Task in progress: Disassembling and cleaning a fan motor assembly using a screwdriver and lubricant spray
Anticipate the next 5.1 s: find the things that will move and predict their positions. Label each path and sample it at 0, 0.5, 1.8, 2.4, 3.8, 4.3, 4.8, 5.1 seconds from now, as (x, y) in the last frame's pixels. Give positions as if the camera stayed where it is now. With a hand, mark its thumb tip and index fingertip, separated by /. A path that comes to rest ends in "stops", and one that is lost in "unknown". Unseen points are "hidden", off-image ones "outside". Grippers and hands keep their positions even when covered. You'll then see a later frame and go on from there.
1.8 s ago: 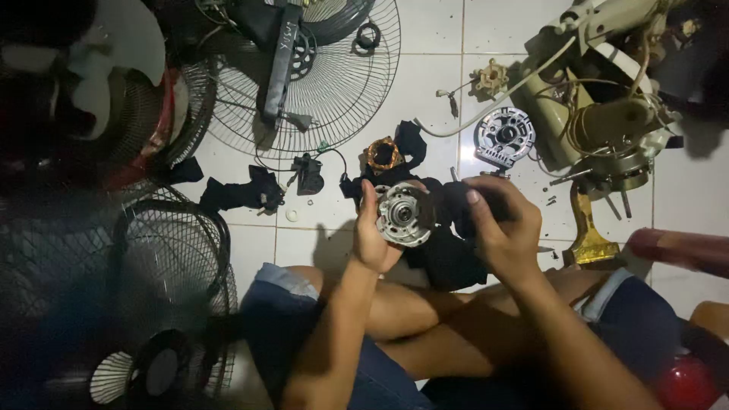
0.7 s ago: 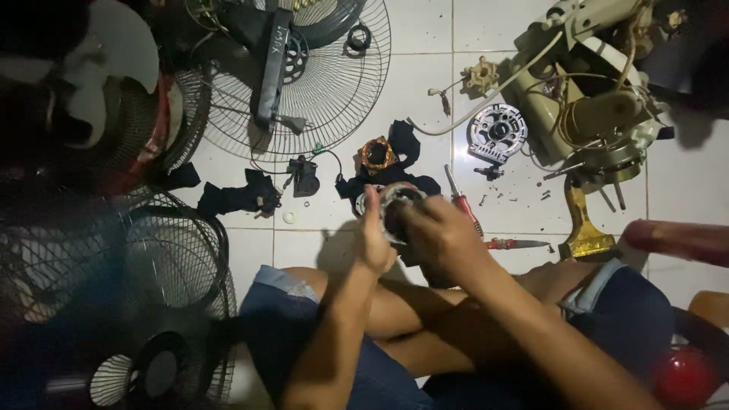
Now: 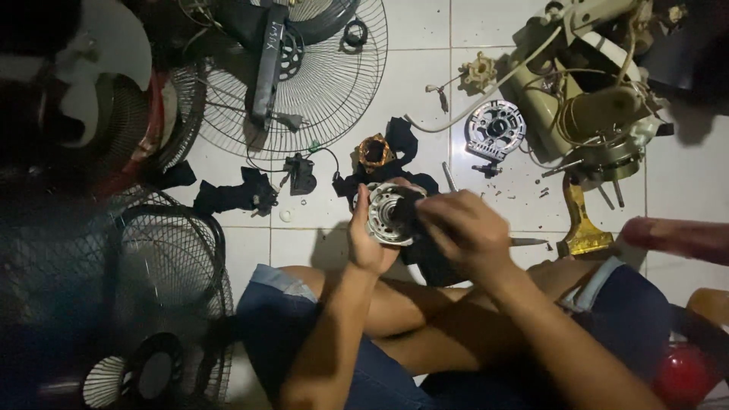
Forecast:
black cleaning cloth: (433, 251) (430, 257) (449, 241) (425, 244) (439, 236) (424, 214) (428, 241) (415, 221)
left hand: (362, 185)/(406, 180) (373, 186)/(417, 181) (376, 182)/(408, 177) (385, 194)/(413, 186) (371, 187)/(402, 175) (380, 199)/(400, 180) (377, 197)/(400, 181) (372, 193)/(392, 182)
right hand: (421, 220)/(418, 208) (418, 213)/(417, 203) (454, 185)/(458, 178) (417, 225)/(412, 208) (438, 202)/(446, 192) (412, 234)/(402, 202) (428, 221)/(416, 198) (409, 248)/(397, 238)

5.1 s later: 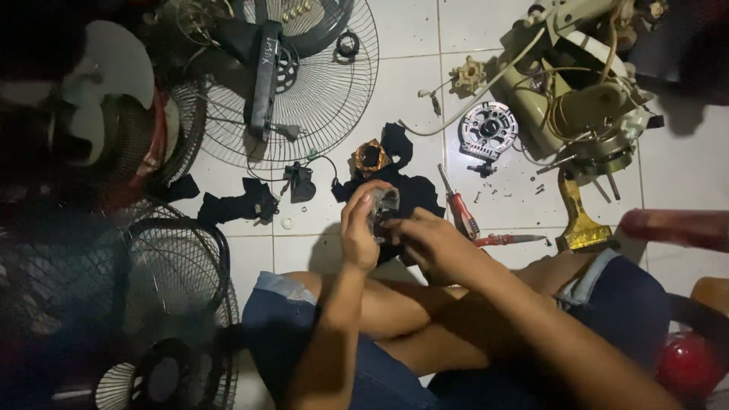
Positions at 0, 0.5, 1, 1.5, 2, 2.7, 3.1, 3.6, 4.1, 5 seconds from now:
round silver motor end cover: (384, 213) (382, 211) (387, 207) (384, 207) (375, 215) (373, 209) (361, 208) (359, 209) (382, 215) (383, 212)
black cleaning cloth: (410, 222) (422, 245) (408, 227) (409, 218) (422, 229) (426, 228) (408, 220) (405, 219) (413, 209) (410, 235)
left hand: (366, 197)/(386, 185) (368, 193)/(391, 184) (374, 200)/(397, 185) (373, 200)/(396, 182) (350, 208)/(382, 186) (342, 196)/(371, 179) (330, 199)/(349, 185) (323, 203)/(344, 182) (359, 211)/(387, 188) (367, 192)/(388, 181)
right hand: (405, 248)/(393, 239) (422, 226)/(418, 215) (404, 250)/(395, 235) (400, 248)/(396, 240) (437, 215)/(435, 206) (437, 206)/(460, 202) (394, 245)/(390, 238) (398, 246)/(408, 240) (401, 236)/(391, 227) (407, 232)/(414, 223)

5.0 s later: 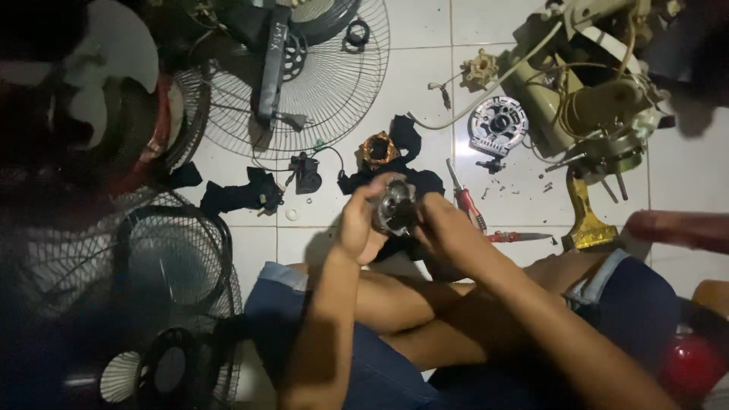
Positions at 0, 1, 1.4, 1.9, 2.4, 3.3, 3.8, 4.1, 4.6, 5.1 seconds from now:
round silver motor end cover: (394, 207) (400, 207) (399, 216) (410, 203) (400, 203) (407, 205) (408, 206) (407, 205) (409, 203) (421, 209)
black cleaning cloth: (419, 231) (430, 220) (425, 222) (429, 229) (435, 231) (439, 238) (449, 226) (448, 223) (480, 232) (466, 243)
left hand: (379, 187)/(399, 176) (385, 189)/(409, 190) (403, 186)/(407, 185) (412, 186)/(416, 186) (380, 178)/(404, 170) (384, 190)/(408, 174) (383, 185)/(409, 172) (376, 189)/(402, 172) (386, 188)/(412, 181) (398, 194)/(425, 185)
right hand: (416, 228)/(424, 219) (416, 247)/(406, 227) (413, 234)/(404, 228) (405, 241)/(393, 222) (432, 226)/(426, 205) (410, 228)/(411, 222) (413, 216)/(419, 207) (410, 227)/(410, 221) (431, 212)/(428, 199) (422, 218)/(424, 204)

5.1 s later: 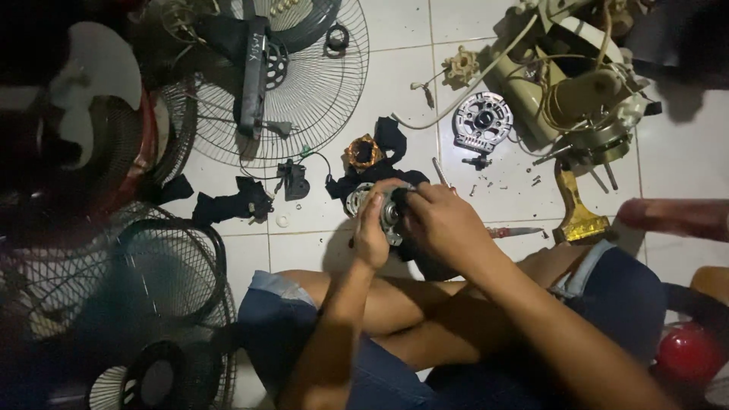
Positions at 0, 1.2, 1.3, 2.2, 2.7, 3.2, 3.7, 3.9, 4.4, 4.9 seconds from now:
round silver motor end cover: (392, 213) (377, 222) (387, 229) (408, 223) (433, 208) (418, 224) (421, 229) stops
silver motor end cover with protruding pin: (358, 199) (358, 199) (358, 199) (358, 199) (367, 202) (368, 200) (385, 208) (380, 216) (342, 212) (350, 215)
black cleaning cloth: (424, 247) (411, 256) stops
left hand: (377, 197)/(406, 186) (357, 209)/(371, 199) (371, 208)/(384, 203) (397, 221)/(402, 208) (350, 199)/(344, 196) (359, 201)/(356, 200) (374, 219)/(359, 199) (356, 207)/(376, 188) (319, 203)/(355, 177) (333, 196)/(362, 186)
right hand: (407, 219)/(408, 204) (402, 242)/(398, 198) (390, 264)/(391, 199) (405, 250)/(402, 194) (435, 233)/(440, 195) (428, 242)/(427, 204) (407, 227)/(402, 231) (408, 230)/(401, 236) (414, 267)/(407, 254) (431, 258)/(420, 240)

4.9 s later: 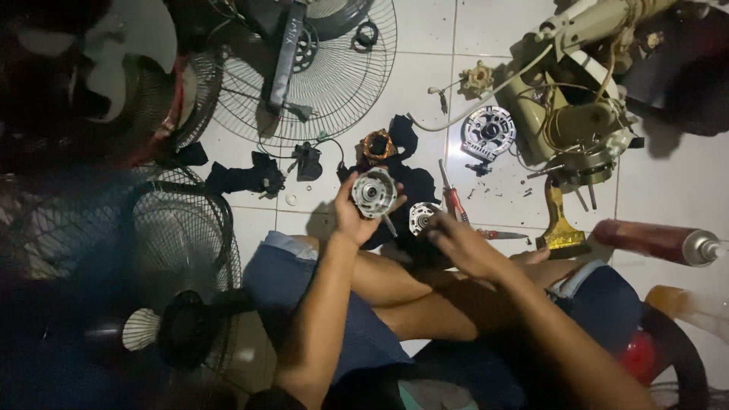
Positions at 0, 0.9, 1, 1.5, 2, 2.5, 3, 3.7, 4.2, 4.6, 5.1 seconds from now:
silver motor end cover with protruding pin: (374, 192) (331, 234) (331, 239) (323, 284) (295, 279) (289, 295) (288, 295) (291, 298) (289, 303) (283, 312) (293, 306)
red lubricant spray can: (657, 240) (657, 240) (657, 240) (651, 239) (698, 227) (478, 340) (466, 309) (434, 285) (437, 280) (436, 280) (421, 277)
left hand: (354, 174)/(382, 169) (350, 183)/(380, 178) (350, 184)/(379, 176) (347, 189)/(377, 182) (343, 189)/(369, 178) (342, 191)/(370, 181) (332, 183)/(367, 178) (344, 183)/(364, 177) (344, 183)/(365, 178) (344, 178)/(366, 179) (346, 185)/(369, 180)
right hand: (437, 243)/(427, 227) (431, 265)/(427, 236) (493, 256)/(504, 216) (665, 225)/outside outside (509, 318)/(509, 258) (430, 317)/(452, 266) (406, 307)/(407, 257) (412, 303)/(413, 251) (409, 302)/(410, 252) (396, 303)/(395, 252)

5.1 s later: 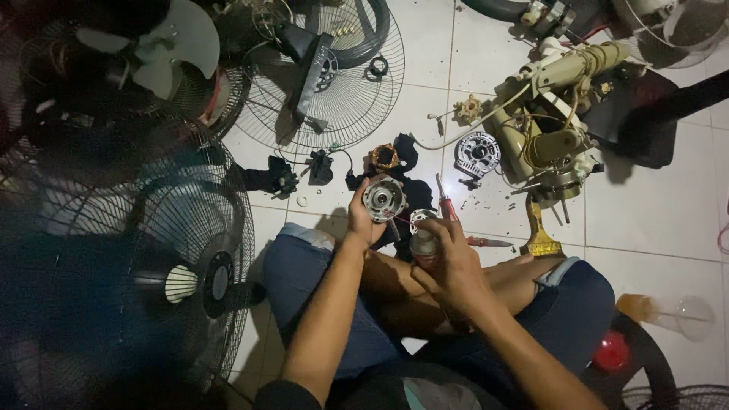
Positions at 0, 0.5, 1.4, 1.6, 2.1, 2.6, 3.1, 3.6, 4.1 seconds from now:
red lubricant spray can: (433, 259) (439, 244) (452, 265) (452, 265) (499, 267) (666, 224) (646, 251) stops
left hand: (368, 179)/(387, 176) (368, 178)/(386, 175) (368, 178)/(387, 175) (368, 179)/(386, 176) (364, 180)/(383, 176) (364, 182)/(385, 180) (370, 182)/(388, 180) (374, 183)/(389, 180) (384, 187)/(396, 182)
right hand: (417, 271)/(419, 223) (421, 249)/(428, 203) (433, 275)/(440, 227) (434, 276)/(442, 229) (483, 268)/(517, 217) (670, 197)/(697, 209) (658, 229)/(685, 244) (656, 233)/(696, 248) (543, 231)/(549, 215)

